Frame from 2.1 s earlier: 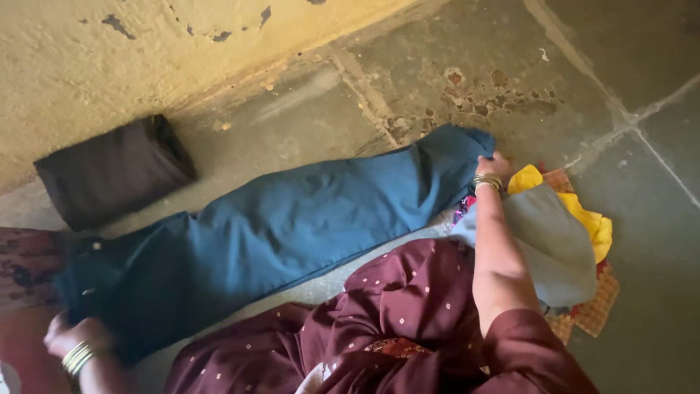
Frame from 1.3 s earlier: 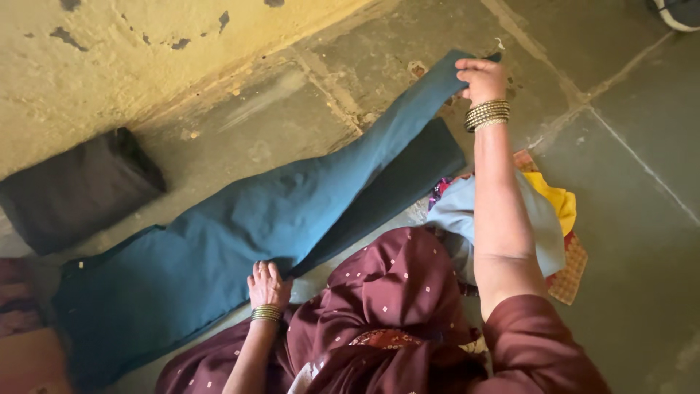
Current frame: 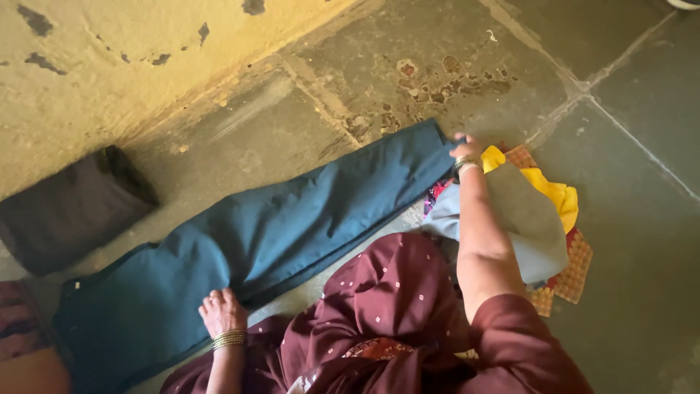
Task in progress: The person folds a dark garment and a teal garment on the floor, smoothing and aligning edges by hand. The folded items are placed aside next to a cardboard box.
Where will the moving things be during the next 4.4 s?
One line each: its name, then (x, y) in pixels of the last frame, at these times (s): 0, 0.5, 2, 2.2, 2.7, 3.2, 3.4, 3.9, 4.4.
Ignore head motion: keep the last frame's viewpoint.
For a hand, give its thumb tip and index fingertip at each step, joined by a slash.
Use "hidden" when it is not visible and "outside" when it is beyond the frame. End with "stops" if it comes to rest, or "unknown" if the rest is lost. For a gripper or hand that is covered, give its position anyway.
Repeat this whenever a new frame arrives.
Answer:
left hand: (229, 300)/(225, 295) (228, 307)/(226, 300) (196, 307)/(196, 310) (210, 311)/(207, 307) (216, 313)/(212, 304) (215, 311)/(212, 305) (214, 324)/(191, 318) (150, 353)/(149, 346) (150, 350)/(152, 355)
right hand: (446, 146)/(453, 126) (452, 157)/(462, 156) (459, 104)/(463, 111) (453, 126)/(461, 129) (453, 156)/(465, 152) (384, 151)/(392, 138) (306, 209)/(307, 182) (315, 257)/(327, 205) (327, 236)/(353, 181)

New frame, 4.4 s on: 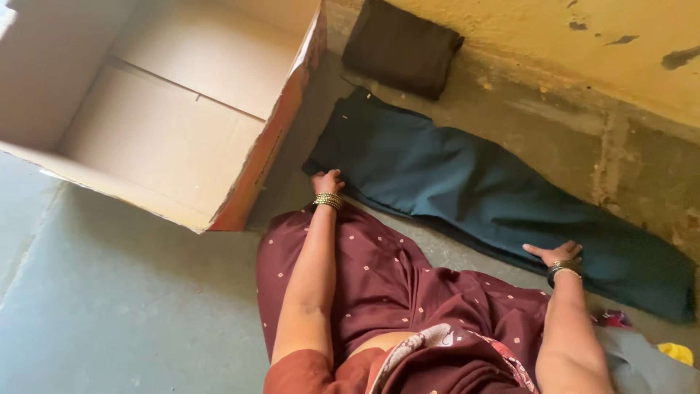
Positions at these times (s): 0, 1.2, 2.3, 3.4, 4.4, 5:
left hand: (338, 165)/(329, 167) (334, 155)/(311, 144) (359, 109)/(353, 104) (377, 95)/(363, 100) (355, 101)/(346, 105) (430, 153)/(437, 133)
right hand: (516, 243)/(578, 236) (496, 235)/(533, 219) (496, 229)/(538, 215) (502, 236)/(539, 219) (491, 240)/(536, 218) (493, 241)/(534, 221)

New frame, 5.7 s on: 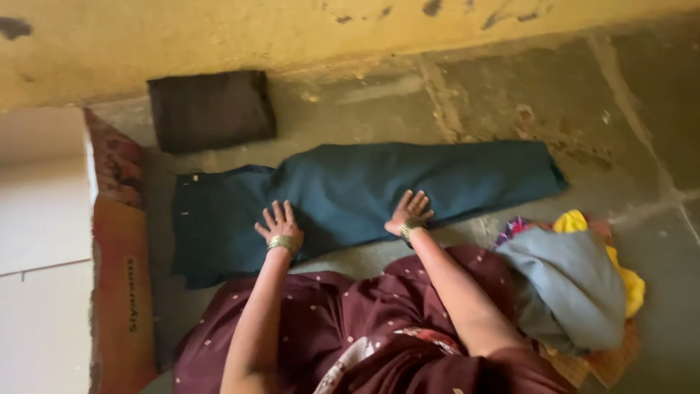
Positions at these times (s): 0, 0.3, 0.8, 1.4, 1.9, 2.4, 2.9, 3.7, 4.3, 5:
teal trousers: (350, 197) (350, 197) (350, 197) (350, 197) (350, 197) (356, 200) (307, 202) (290, 206) (296, 202) (298, 199)
left hand: (304, 231)/(288, 200) (320, 272)/(326, 238) (315, 269)/(327, 245) (311, 264)/(322, 245) (311, 270)/(322, 250) (313, 268)/(323, 250) (262, 227)/(284, 228) (201, 261)/(193, 245) (183, 251)/(165, 242) (188, 213)/(180, 194)
right hand: (391, 224)/(412, 190) (408, 214)/(428, 194) (489, 199)/(488, 201) (506, 186)/(508, 196) (529, 187)/(530, 205) (543, 140)/(555, 137) (317, 245)/(308, 235) (337, 239)/(341, 225) (352, 225)/(349, 206) (351, 227)/(351, 213)

